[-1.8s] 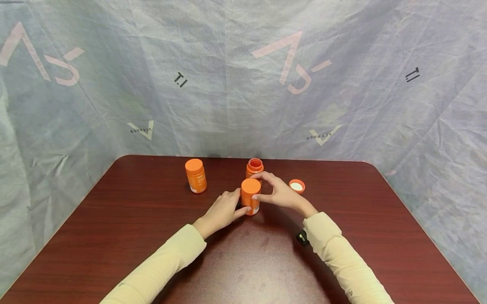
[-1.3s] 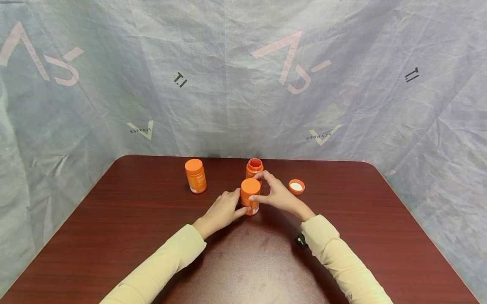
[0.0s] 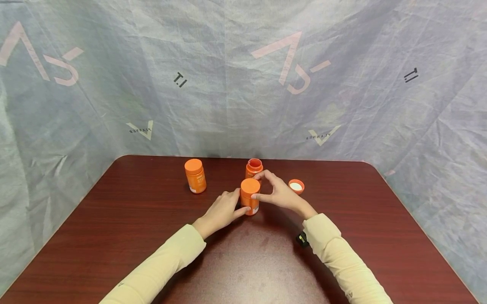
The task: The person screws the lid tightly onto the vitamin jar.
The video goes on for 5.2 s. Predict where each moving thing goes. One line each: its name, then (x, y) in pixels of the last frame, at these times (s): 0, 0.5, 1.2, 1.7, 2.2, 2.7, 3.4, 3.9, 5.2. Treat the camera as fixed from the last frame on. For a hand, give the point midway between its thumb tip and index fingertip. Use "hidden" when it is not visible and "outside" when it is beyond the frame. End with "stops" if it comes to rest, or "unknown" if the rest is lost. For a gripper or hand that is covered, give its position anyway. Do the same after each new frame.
orange vitamin jar: (250, 200) (250, 200) (250, 200) (250, 200) (250, 200) (250, 200) (250, 200) (250, 200) (240, 193)
orange screw lid: (250, 186) (250, 186) (250, 186) (250, 186) (250, 186) (250, 186) (250, 186) (251, 186) (240, 179)
left hand: (248, 202) (248, 201) (248, 201) (248, 202) (248, 201) (248, 202) (247, 202) (247, 203) (236, 196)
right hand: (254, 189) (254, 186) (254, 187) (254, 188) (253, 188) (252, 189) (252, 188) (252, 189) (267, 179)

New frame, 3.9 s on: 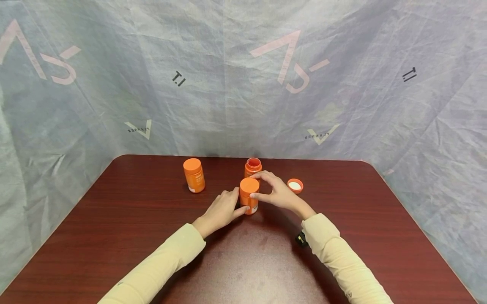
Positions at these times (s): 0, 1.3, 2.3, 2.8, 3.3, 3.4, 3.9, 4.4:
orange vitamin jar: (249, 199) (239, 192) (224, 183) (219, 182) stops
orange screw lid: (250, 185) (238, 179) (222, 171) (217, 170) stops
left hand: (246, 202) (235, 196) (221, 187) (217, 186) (215, 189) (215, 190) (214, 184) (214, 172)
right hand: (251, 188) (266, 178) (291, 181) (294, 185) (294, 185) (294, 186) (295, 183) (297, 178)

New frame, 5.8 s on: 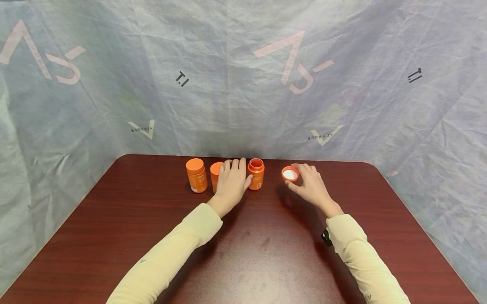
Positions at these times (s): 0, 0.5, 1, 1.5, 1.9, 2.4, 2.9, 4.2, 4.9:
orange vitamin jar: (256, 174) (256, 174) (257, 175) (257, 175) (257, 177) (258, 182) (257, 187) (252, 194) (251, 196)
orange lid with white liner: (290, 174) (288, 177) (286, 178) (285, 179) (285, 179) (285, 179) (283, 180) (273, 181) (268, 183)
left hand: (248, 167) (254, 167) (255, 166) (255, 167) (256, 170) (257, 175) (256, 181) (252, 189) (250, 191)
right hand: (290, 175) (287, 178) (285, 179) (284, 179) (284, 179) (285, 179) (283, 180) (273, 181) (269, 183)

